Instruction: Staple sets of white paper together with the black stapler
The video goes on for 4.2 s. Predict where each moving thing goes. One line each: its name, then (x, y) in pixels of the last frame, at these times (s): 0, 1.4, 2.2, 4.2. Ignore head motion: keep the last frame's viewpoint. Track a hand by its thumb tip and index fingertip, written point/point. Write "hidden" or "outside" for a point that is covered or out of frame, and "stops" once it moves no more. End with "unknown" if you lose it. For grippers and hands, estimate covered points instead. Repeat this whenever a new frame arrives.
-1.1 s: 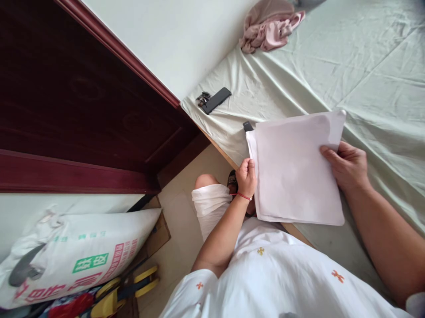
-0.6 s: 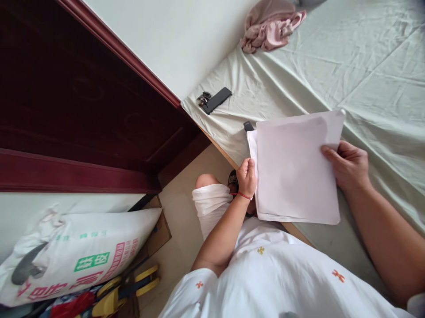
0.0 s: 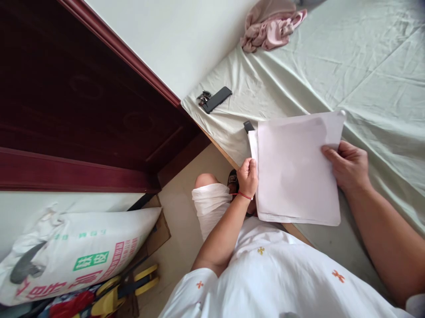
stack of white paper: (297, 169) (296, 176) (295, 174) (254, 152)
left hand: (253, 159)/(257, 167) (253, 159)/(256, 168) (254, 159)/(257, 167) (221, 153)/(223, 153)
right hand: (321, 149)/(321, 147) (321, 150)/(325, 150) (321, 149)/(325, 150) (313, 153)/(303, 172)

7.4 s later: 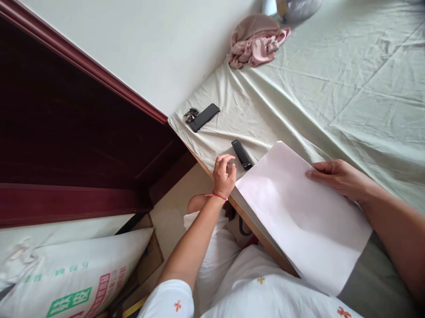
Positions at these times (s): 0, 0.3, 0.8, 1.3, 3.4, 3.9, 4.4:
stack of white paper: hidden (304, 202) (310, 199) (311, 200) (295, 198) stops
left hand: (232, 163)/(233, 158) (240, 165)/(242, 152) (242, 166)/(243, 153) (245, 167)/(245, 154) (234, 176)/(238, 176) stops

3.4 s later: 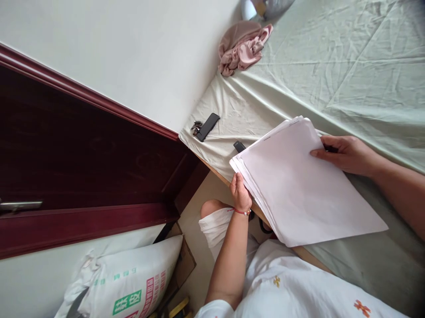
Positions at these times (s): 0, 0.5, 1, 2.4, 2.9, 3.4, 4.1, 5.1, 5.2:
stack of white paper: (302, 185) (304, 186) (304, 187) (310, 193) (315, 197) (309, 193) (307, 194) (300, 187) (300, 187)

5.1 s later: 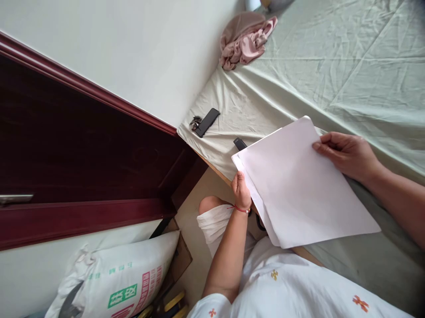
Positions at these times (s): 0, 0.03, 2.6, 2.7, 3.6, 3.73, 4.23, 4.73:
stack of white paper: (300, 185) (300, 185) (295, 180) (295, 181) (319, 196) (319, 196) (320, 196) (318, 190)
right hand: (312, 145)/(317, 150) (312, 145)/(316, 150) (303, 156)/(324, 161) unknown

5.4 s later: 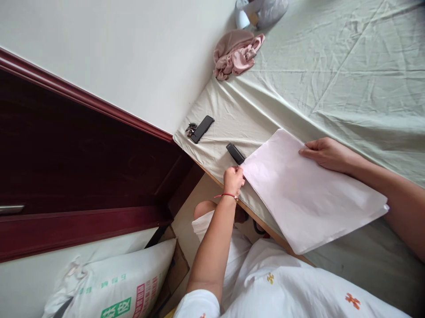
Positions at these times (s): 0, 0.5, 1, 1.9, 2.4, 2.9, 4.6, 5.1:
stack of white paper: (306, 190) (306, 189) (305, 188) (288, 188) (286, 190) (286, 189) (287, 193) (289, 192)
left hand: (242, 167)/(242, 171) (234, 172)/(244, 157) (236, 169)/(244, 157) (249, 183)/(252, 184) (238, 182)/(243, 181) (236, 182)/(240, 177) (240, 185)/(242, 178) (247, 186)/(248, 184)

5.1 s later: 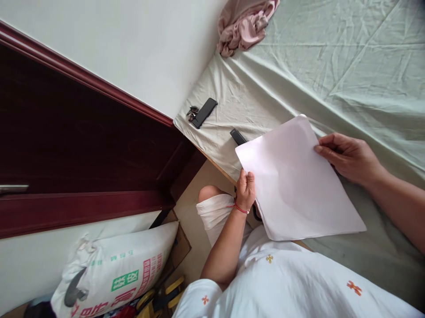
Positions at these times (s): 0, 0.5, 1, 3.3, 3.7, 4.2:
stack of white paper: (296, 182) (290, 183) (298, 180) (306, 193) (308, 194) (298, 190)
left hand: (251, 173)/(252, 172) (245, 171)/(244, 164) (249, 169)/(247, 161) (254, 151)/(255, 157) (251, 152)/(250, 159) (247, 150)/(246, 158)

